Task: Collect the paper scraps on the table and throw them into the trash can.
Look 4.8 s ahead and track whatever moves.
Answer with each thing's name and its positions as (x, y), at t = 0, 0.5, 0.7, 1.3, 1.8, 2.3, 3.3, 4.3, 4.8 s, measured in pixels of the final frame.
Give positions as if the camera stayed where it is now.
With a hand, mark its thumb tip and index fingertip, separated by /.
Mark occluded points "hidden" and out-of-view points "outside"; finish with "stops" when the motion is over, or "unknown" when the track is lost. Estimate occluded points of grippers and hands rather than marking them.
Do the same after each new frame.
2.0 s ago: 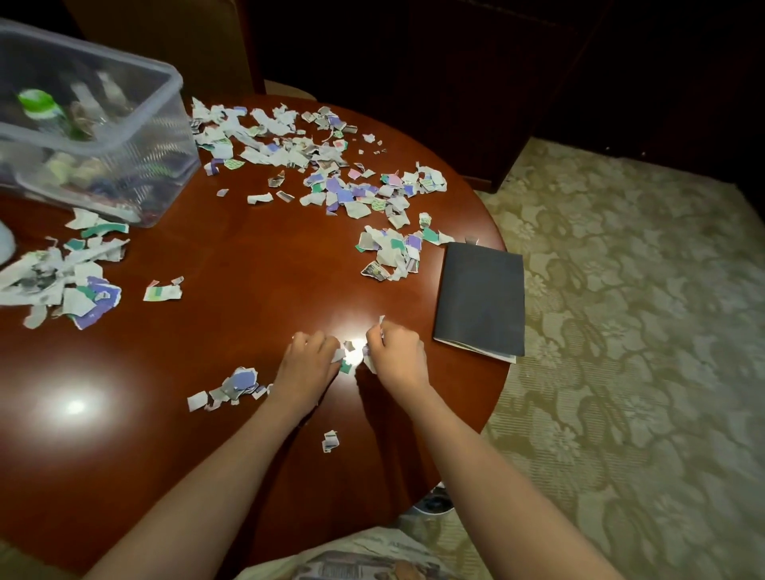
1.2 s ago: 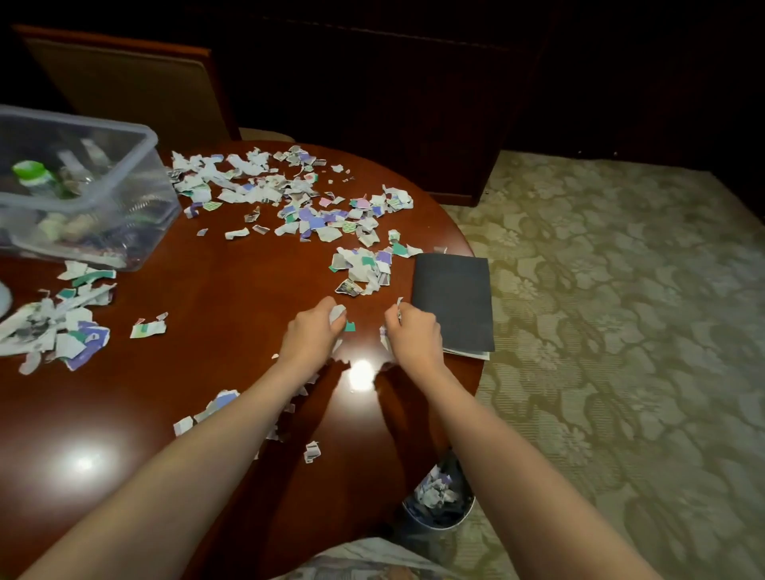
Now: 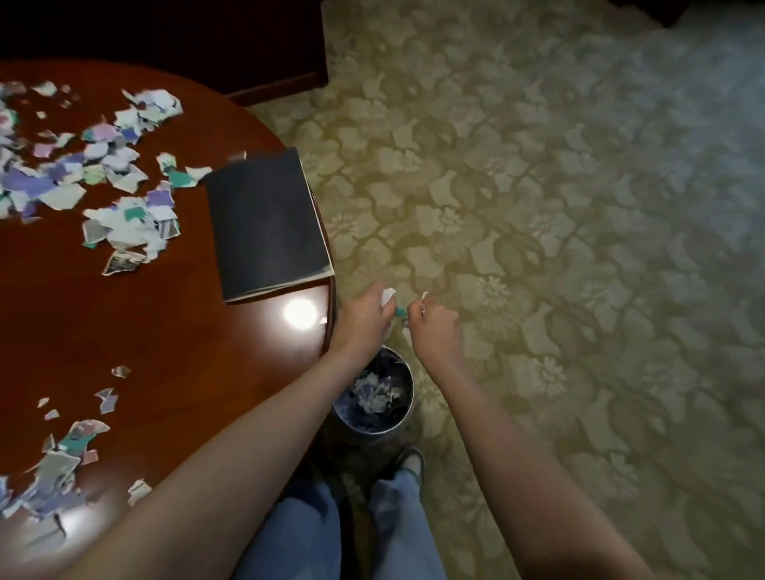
handful of white and green paper scraps: (390, 301) (374, 356) (373, 358) (360, 363) (376, 381) hidden hidden hidden hidden
handful of white paper scraps: (412, 321) (402, 367) (400, 370) (391, 368) (389, 378) hidden hidden hidden hidden
left hand: (393, 291)/(385, 298) (374, 353)/(373, 359) (373, 353)/(366, 355) (358, 358)/(352, 364) (364, 367)/(358, 363) (384, 350)/(380, 340) (216, 326)/(229, 295) outside outside
right hand: (419, 299)/(415, 315) (412, 349)/(411, 359) (409, 357)/(405, 371) (391, 364)/(393, 368) (391, 379)/(396, 368) (420, 358)/(421, 344) (312, 306)/(295, 292) (46, 446)/(49, 384) outside

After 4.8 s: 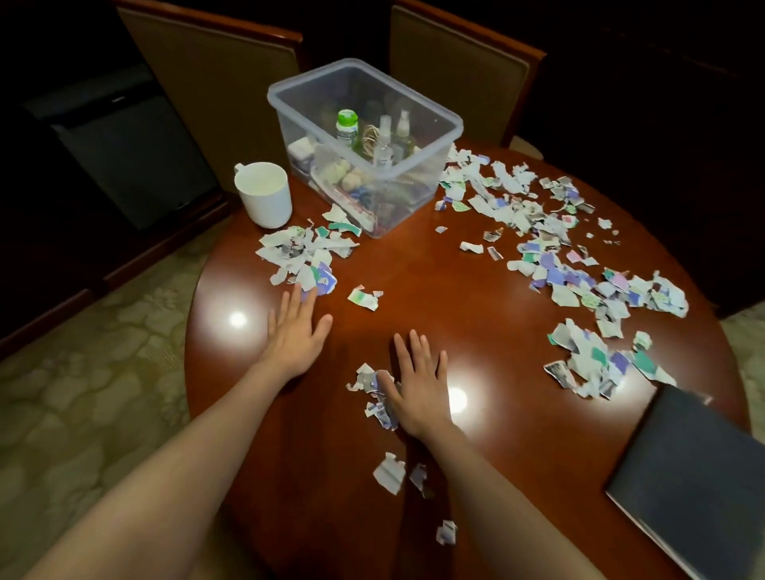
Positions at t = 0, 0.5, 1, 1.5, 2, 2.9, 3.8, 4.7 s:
pile of white and purple paper scraps: (306, 254) (318, 255) (312, 276) (350, 337) (401, 402) (412, 442) (461, 453) (614, 442)
handful of printed paper scraps: hidden hidden hidden hidden hidden hidden (508, 462) (619, 519)
left hand: (328, 312)/(314, 283) (327, 244)/(318, 219) (314, 258)/(303, 251) (357, 311)/(347, 307) (403, 373)/(389, 359) (433, 426)/(418, 364) (477, 425)/(463, 414) (613, 403)/(597, 408)
right hand: (380, 365)/(396, 328) (342, 245)/(337, 212) (321, 245)/(324, 222) (359, 295)/(355, 272) (427, 369)/(418, 333) (420, 451)/(436, 429) (524, 424)/(523, 429) (652, 501)/(643, 492)

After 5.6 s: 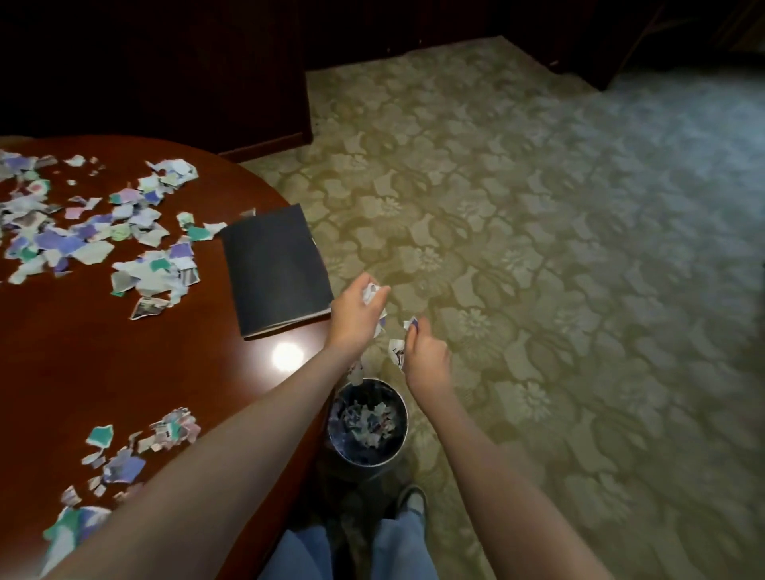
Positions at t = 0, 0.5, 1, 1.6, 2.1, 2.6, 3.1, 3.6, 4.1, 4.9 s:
pile of white and purple paper scraps: (374, 301) (391, 339) (380, 362) (356, 387) (369, 418) (369, 418) (369, 418) (369, 418) hidden hidden
handful of printed paper scraps: (400, 346) (413, 380) (399, 392) (385, 397) (378, 410) hidden hidden hidden hidden hidden
small bunch of colored paper scraps: (117, 469) (117, 469) (117, 469) (117, 469) (117, 469) (117, 469) (117, 469) (117, 469) (117, 469) (60, 528)
left hand: (385, 284)/(378, 299) (402, 326)/(398, 337) (389, 353)/(386, 358) (362, 384)/(356, 383) (360, 392)/(354, 389) (384, 365)/(379, 363) (373, 325)/(371, 321) (280, 299)/(283, 288) (72, 449)/(72, 420) (35, 559)/outside
right hand: (413, 322)/(415, 325) (424, 364)/(426, 365) (403, 385)/(404, 389) (387, 395)/(388, 396) (386, 401)/(390, 396) (417, 376)/(417, 369) (412, 334)/(408, 327) (336, 308)/(330, 297) (171, 411)/(168, 375) outside/(5, 484)

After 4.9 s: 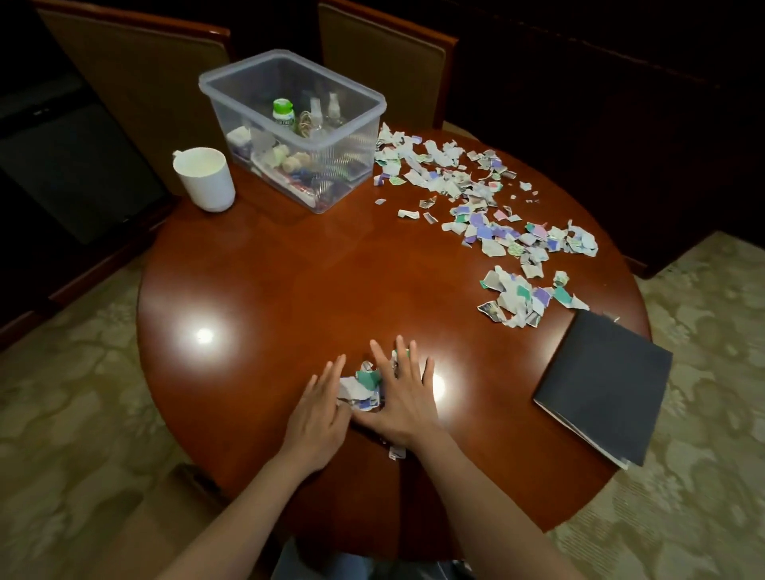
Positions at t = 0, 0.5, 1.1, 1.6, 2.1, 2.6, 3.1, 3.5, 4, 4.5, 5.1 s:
small bunch of colored paper scraps: (365, 386) (376, 378) (492, 381) (483, 411) (505, 387) (532, 376) (563, 388) (594, 415) (663, 513) outside outside
bunch of white and teal paper scraps: (514, 298) (514, 298) (514, 298) (518, 298) (510, 322) (503, 314) (504, 319) (542, 352) (627, 465) (619, 545) (534, 557)
left hand: (348, 389)/(343, 348) (371, 360)/(360, 311) (486, 312)/(484, 279) (546, 322)/(541, 292) (513, 308)/(513, 300) (534, 292)/(511, 298) (525, 304)/(511, 297) (572, 342)/(550, 348) (654, 472)/(645, 471) (655, 552)/(635, 541) (558, 547)/(545, 544)
right hand: (346, 407)/(372, 335) (371, 408)/(374, 378) (495, 356)/(498, 366) (489, 389)/(492, 413) (508, 366)/(511, 377) (541, 359)/(539, 373) (570, 373)/(562, 388) (603, 401)/(587, 420) (678, 502)/(653, 515) outside (580, 575)/outside

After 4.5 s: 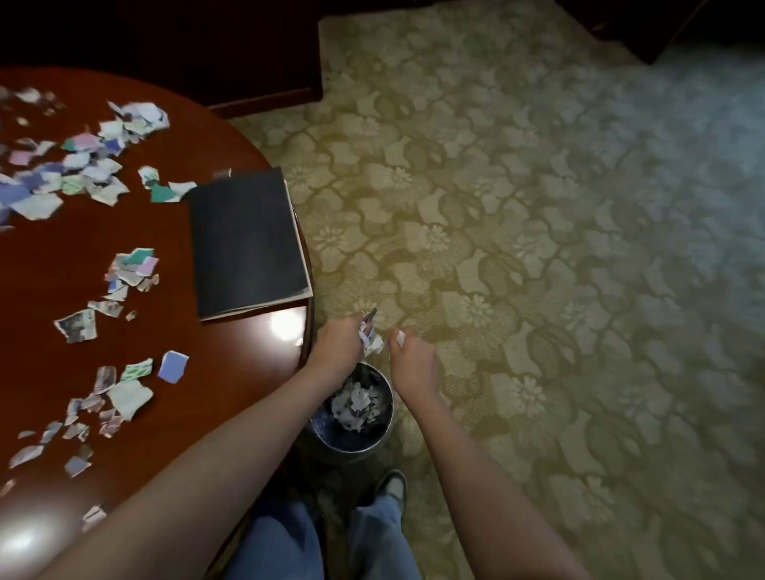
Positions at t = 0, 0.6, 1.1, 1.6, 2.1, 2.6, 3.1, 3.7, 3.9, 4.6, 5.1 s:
small bunch of colored paper scraps: (400, 340) (384, 378) (375, 395) (364, 394) (364, 408) hidden hidden hidden hidden hidden hidden
bunch of white and teal paper scraps: (369, 335) (364, 386) (358, 394) (349, 387) (354, 405) (354, 405) (354, 405) (354, 405) (354, 405) hidden hidden
left hand: (370, 325)/(363, 328) (357, 371)/(354, 376) (348, 389)/(344, 391) (347, 388)/(340, 386) (344, 392)/(341, 395) (342, 386)/(342, 384) (370, 376)/(369, 367) (298, 360)/(319, 353) (200, 355)/(223, 344) (61, 308)/(71, 280) (37, 284)/(62, 258)
right hand: (396, 327)/(399, 341) (381, 370)/(387, 381) (377, 395)/(378, 398) (361, 394)/(369, 393) (374, 399)/(365, 404) (375, 400)/(369, 401) (388, 380)/(379, 388) (349, 346)/(342, 332) (283, 341)/(277, 329) (119, 295)/(118, 259) (87, 274)/(90, 259)

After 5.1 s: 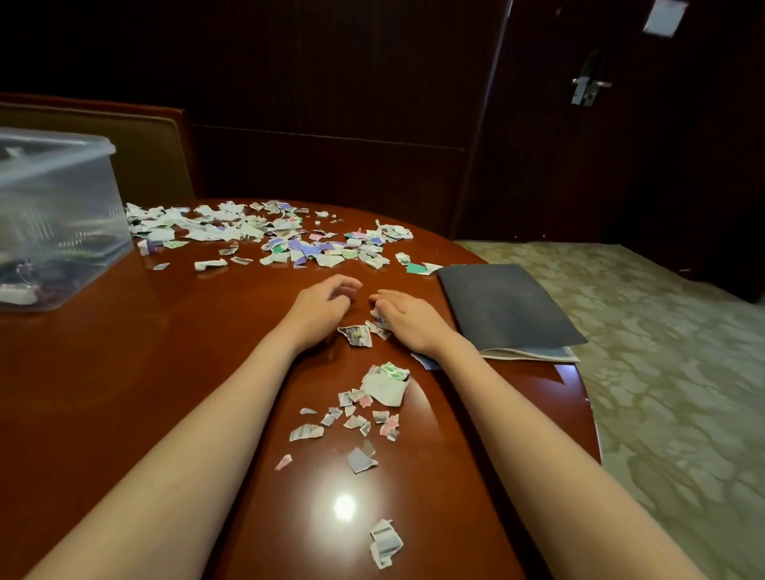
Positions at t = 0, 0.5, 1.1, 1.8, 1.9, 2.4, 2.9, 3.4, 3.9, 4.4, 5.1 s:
heap of mixed pastel paper scraps: (371, 398) (366, 394) (339, 459) (330, 433) (350, 435) (350, 435) (350, 435) (350, 435) (350, 435) (329, 397) (402, 432)
left hand: (343, 294)/(363, 283) (334, 344)/(366, 345) (343, 413)/(348, 358) (283, 341)/(300, 323) (291, 325)/(309, 311) (286, 277)/(288, 256) (264, 255)/(251, 239) (311, 283)/(322, 281) (336, 315)/(337, 329) (328, 350)/(358, 359) (444, 485)/(400, 362)
right hand: (380, 296)/(369, 295) (368, 353)/(344, 358) (303, 511)/(328, 402) (308, 403)/(320, 385) (331, 358)/(334, 354) (387, 273)/(405, 249) (371, 263)/(383, 250) (326, 298)/(324, 278) (312, 359)/(310, 351) (317, 404)/(323, 374) (414, 356)/(411, 375)

